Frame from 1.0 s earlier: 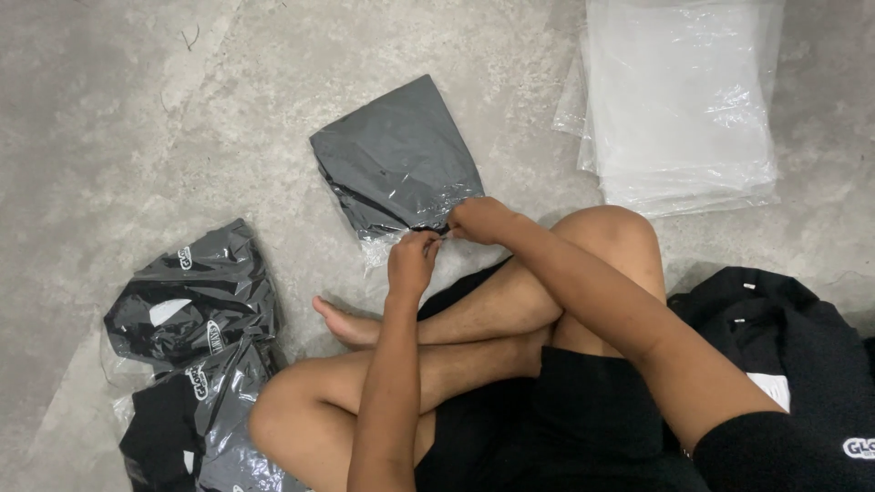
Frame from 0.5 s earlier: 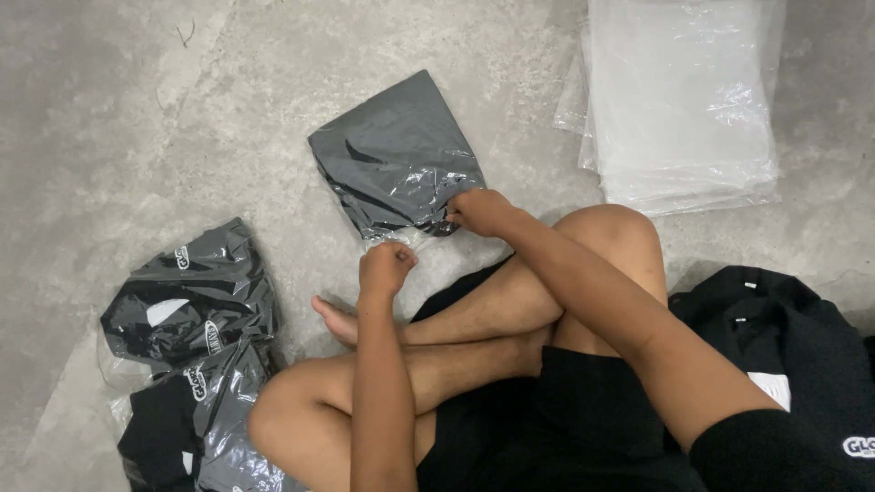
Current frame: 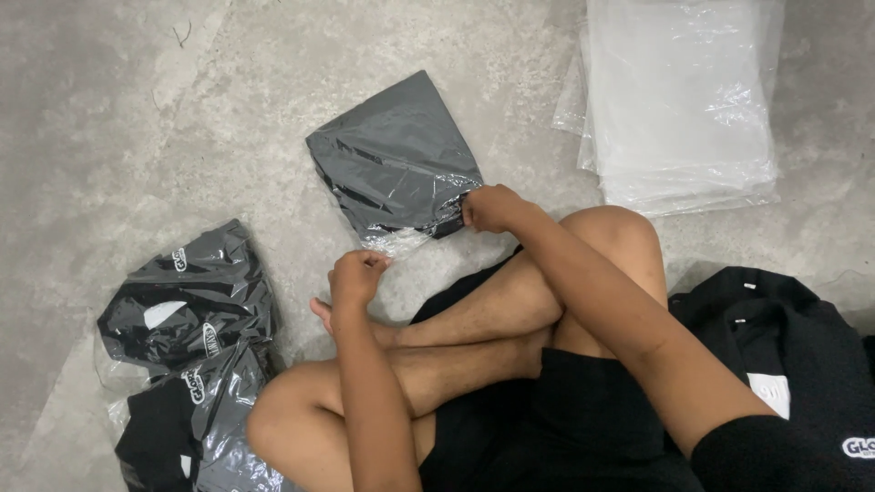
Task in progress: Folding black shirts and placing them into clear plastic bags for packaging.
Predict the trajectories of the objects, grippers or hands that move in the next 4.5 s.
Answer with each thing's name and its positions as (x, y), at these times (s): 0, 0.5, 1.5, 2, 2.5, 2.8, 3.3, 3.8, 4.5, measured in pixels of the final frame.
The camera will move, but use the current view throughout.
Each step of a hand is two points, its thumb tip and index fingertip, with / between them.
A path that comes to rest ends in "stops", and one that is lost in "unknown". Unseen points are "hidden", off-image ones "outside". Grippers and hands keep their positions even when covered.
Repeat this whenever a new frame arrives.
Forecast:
left hand: (390, 265)/(389, 262) (387, 280)/(390, 277) (370, 283)/(372, 279) (360, 280)/(365, 278) (357, 266)/(364, 264) (358, 260)/(364, 259) (417, 243)/(414, 232) (455, 247)/(446, 219) (451, 243)/(441, 216)
right hand: (474, 230)/(471, 226) (494, 214)/(491, 215) (504, 198)/(502, 198) (501, 195)/(502, 195) (496, 189)/(500, 192) (498, 188)/(501, 191) (490, 183)/(496, 187) (473, 189)/(470, 184) (473, 226)/(448, 215)

